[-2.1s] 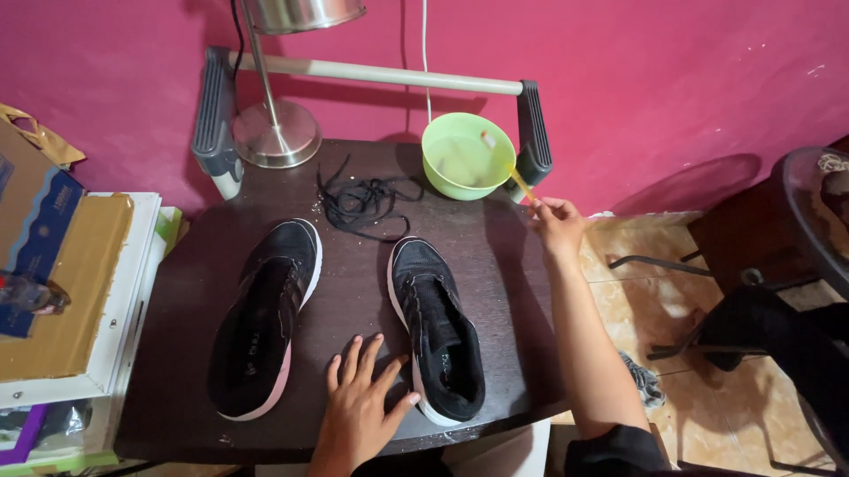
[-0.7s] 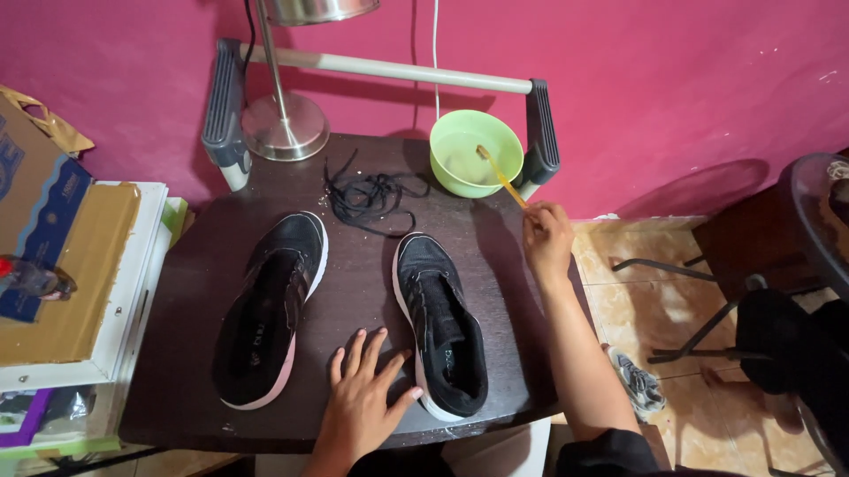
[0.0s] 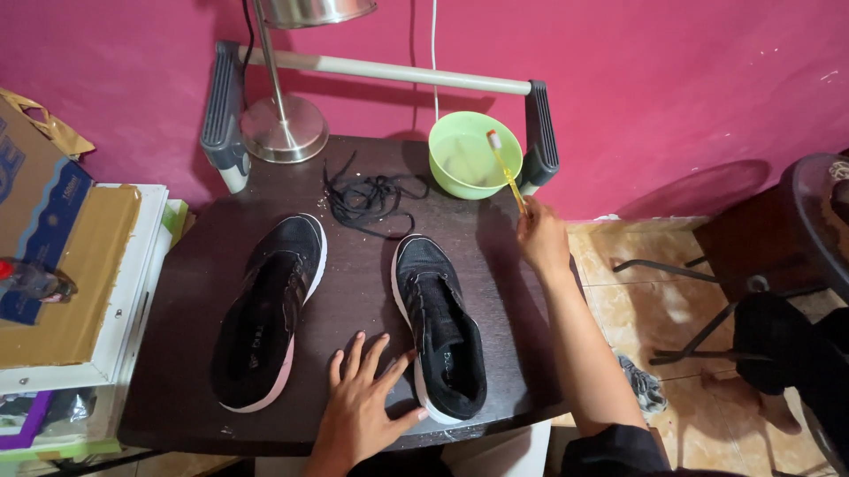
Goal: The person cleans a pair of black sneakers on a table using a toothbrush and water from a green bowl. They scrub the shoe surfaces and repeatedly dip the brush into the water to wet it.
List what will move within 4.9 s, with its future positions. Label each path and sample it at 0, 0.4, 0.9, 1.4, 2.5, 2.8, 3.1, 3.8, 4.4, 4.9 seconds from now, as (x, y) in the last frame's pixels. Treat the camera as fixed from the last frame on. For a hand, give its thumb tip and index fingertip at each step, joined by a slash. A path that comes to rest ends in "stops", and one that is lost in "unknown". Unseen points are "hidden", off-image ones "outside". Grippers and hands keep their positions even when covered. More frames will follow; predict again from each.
yellow toothbrush: (508, 175) (524, 162) (527, 156) (548, 156) (523, 178) (514, 178) (522, 177) (529, 179) (484, 324) (474, 334)
black sneaker with white sole: (439, 327) (439, 327) (439, 327) (439, 330) (400, 322) stops
left hand: (426, 411)/(412, 355) (425, 412)/(412, 360) (419, 399)/(413, 361) (475, 420)/(454, 385) (352, 363)/(328, 339) (353, 364)/(329, 339) (354, 368)/(332, 342) (349, 373)/(334, 348) (351, 370)/(332, 344) (356, 371)/(333, 343)
right hand: (526, 216)/(524, 199) (534, 200)/(532, 187) (537, 200)/(534, 185) (541, 201)/(540, 192) (524, 216)/(522, 206) (521, 215)/(522, 204) (526, 216)/(525, 202) (538, 226)/(538, 196) (521, 367)/(507, 342) (523, 371)/(504, 354)

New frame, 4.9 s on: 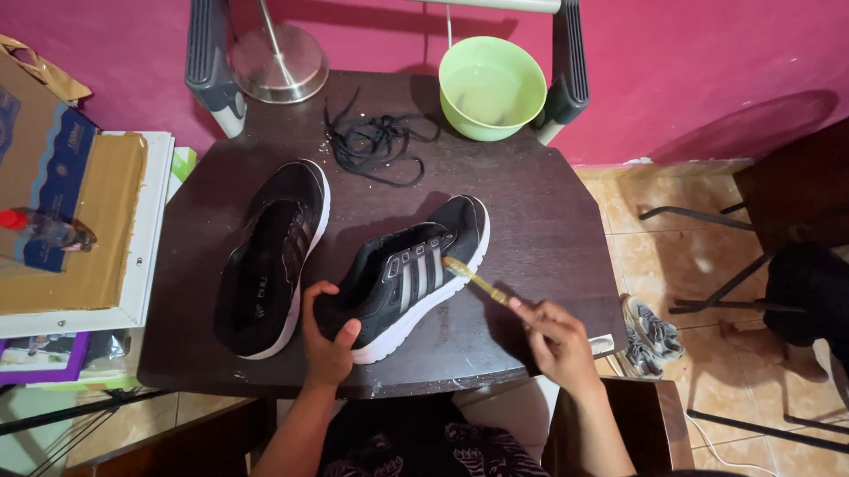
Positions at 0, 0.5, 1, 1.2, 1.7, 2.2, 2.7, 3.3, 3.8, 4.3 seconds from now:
yellow toothbrush: (484, 285) (468, 297) (435, 328) (459, 312) (434, 322) (407, 336) (423, 313) (404, 335) (470, 280) (425, 265)
left hand: (361, 321)/(338, 292) (353, 320)/(336, 294) (356, 320)/(339, 296) (356, 321)/(339, 296) (354, 321)/(338, 293) (350, 319)/(336, 292) (350, 321)/(335, 292) (352, 322)/(337, 291) (372, 319)/(346, 287) (378, 333)/(347, 298)
right hand: (534, 322)/(514, 305) (514, 332)/(505, 309) (497, 358)/(479, 338) (501, 348)/(491, 324) (481, 348)/(467, 333) (460, 364)/(448, 360) (460, 356)/(446, 341) (462, 358)/(459, 368) (460, 318)/(464, 302) (417, 304)/(423, 292)

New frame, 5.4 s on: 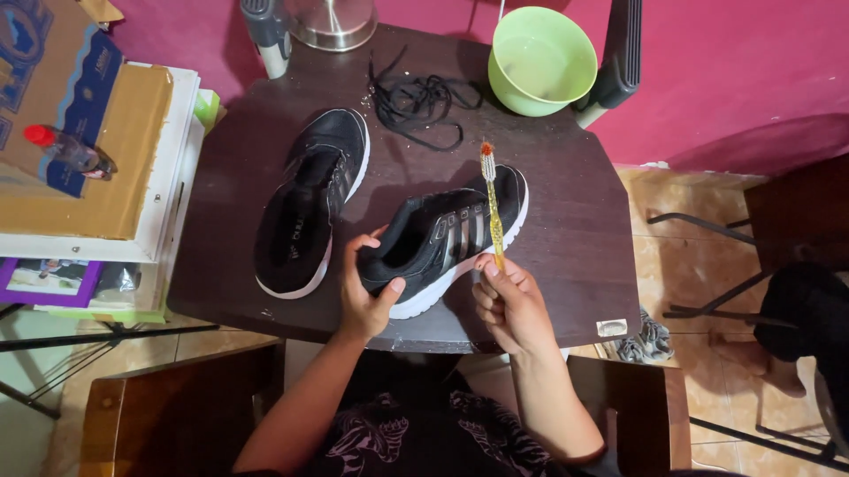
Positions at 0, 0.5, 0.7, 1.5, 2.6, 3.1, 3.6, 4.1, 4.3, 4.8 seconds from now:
yellow toothbrush: (495, 215) (637, 188) (684, 178) (533, 192) (479, 265) (439, 286) (448, 287) (439, 287) (457, 277) (437, 290)
left hand: (407, 277)/(380, 245) (405, 279)/(379, 246) (411, 286)/(383, 250) (401, 273)/(376, 240) (379, 262)/(367, 239) (376, 259)/(368, 237) (336, 268)/(375, 243) (328, 269)/(365, 245) stops
right hand: (489, 263)/(478, 266) (582, 224)/(582, 223) (629, 222)/(614, 224) (531, 249)/(538, 217) (512, 303)/(495, 288) (489, 317)/(469, 301) (488, 325)/(466, 310) (498, 314)/(471, 305) (507, 308)/(482, 296) (503, 304)/(475, 297)

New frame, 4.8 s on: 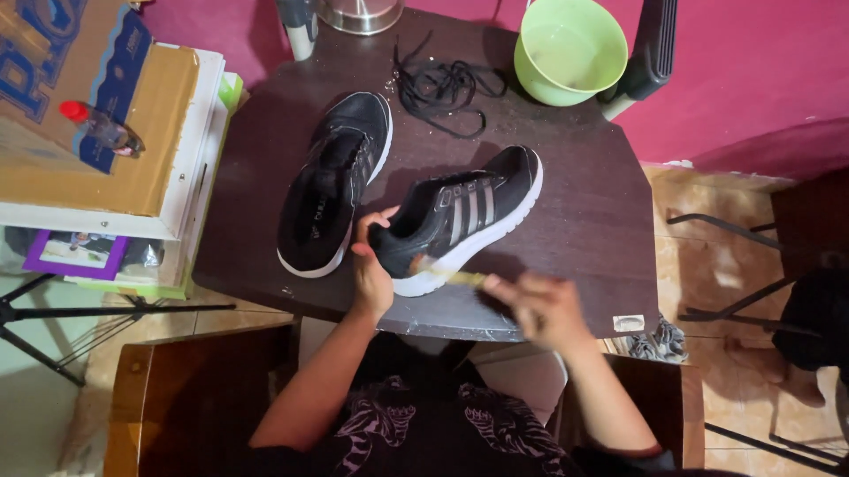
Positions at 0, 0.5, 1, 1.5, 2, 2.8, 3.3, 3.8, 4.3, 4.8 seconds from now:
yellow toothbrush: (454, 276) (442, 281) (473, 255) (537, 226) (499, 236) (490, 242) (518, 244) (495, 262) (496, 251) (491, 253)
black sneaker with white sole: (456, 219) (458, 221) (460, 221) (464, 223) (465, 227) (470, 223) (481, 233) (475, 228) stops
left hand: (349, 250)/(388, 229) (351, 254)/(391, 231) (357, 249)/(393, 230) (368, 254)/(398, 229) (426, 269)/(397, 238) (431, 271)/(402, 242) (458, 296)/(422, 267) (449, 286)/(415, 255) (441, 282)/(409, 250) (438, 280)/(407, 248)
right hand: (519, 291)/(492, 283) (513, 305)/(497, 308) (526, 287)/(510, 288) (566, 288)/(553, 276) (534, 293)/(526, 257) (529, 292)/(521, 264) (545, 296)/(541, 267) (528, 308)/(520, 290) (534, 304)/(524, 281) (529, 302)/(520, 303)

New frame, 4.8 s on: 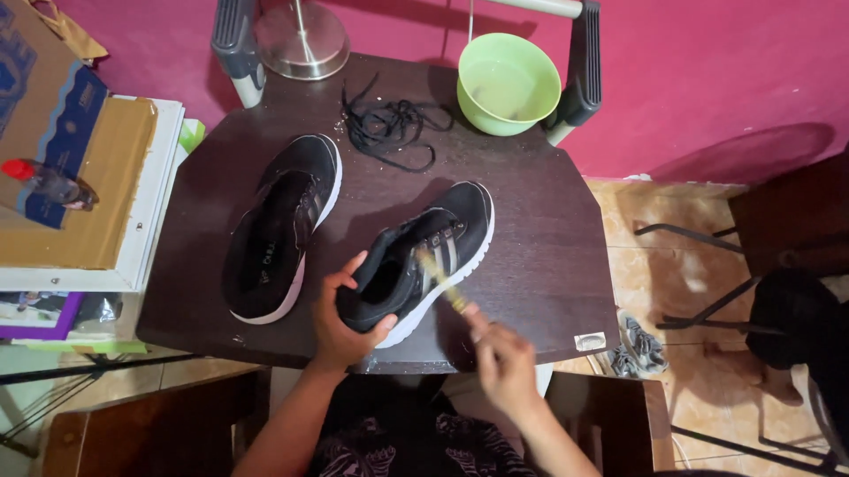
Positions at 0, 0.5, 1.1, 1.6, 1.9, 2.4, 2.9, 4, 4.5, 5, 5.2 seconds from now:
yellow toothbrush: (446, 285) (442, 275) (430, 292) (507, 257) (533, 253) (519, 256) (532, 253) (580, 226) (533, 101) stops
black sneaker with white sole: (421, 262) (415, 259) (413, 259) (412, 257) (411, 258) (411, 260) (438, 269) (456, 316) (440, 253) stops
left hand: (391, 317)/(357, 289) (390, 308)/(352, 284) (389, 306)/(351, 283) (383, 302)/(348, 277) (383, 303)/(348, 277) (385, 305)/(348, 279) (424, 336)/(395, 303) (441, 335)/(466, 292) (445, 263)/(445, 209) (428, 223)/(425, 182) (425, 219)/(421, 181)
right hand: (486, 331)/(478, 333) (476, 316)/(462, 298) (478, 329)/(464, 316) (525, 309)/(518, 287) (539, 297)/(541, 275) (528, 298)/(530, 279) (536, 296)/(540, 274) (583, 264)/(584, 235) (551, 125)/(544, 108) (543, 103)/(542, 102) (545, 104)/(546, 103)

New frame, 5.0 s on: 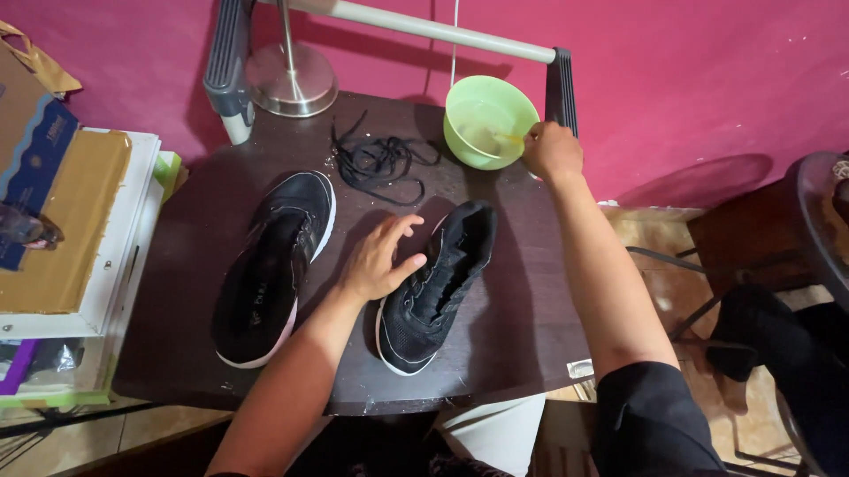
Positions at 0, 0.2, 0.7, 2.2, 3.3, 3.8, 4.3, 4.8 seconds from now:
yellow toothbrush: (511, 138) (516, 137) (516, 135) (520, 109) (519, 106) (517, 108) (523, 112) (508, 117)
left hand: (426, 258)/(422, 218) (422, 254)/(418, 217) (415, 250)/(414, 218) stops
right hand: (529, 142)/(527, 141) (531, 143)/(531, 142) (533, 139)/(533, 131) (535, 87)/(535, 96) (535, 80)/(539, 90) (526, 86)/(529, 95) (544, 95)/(537, 91) (528, 116)/(522, 112)

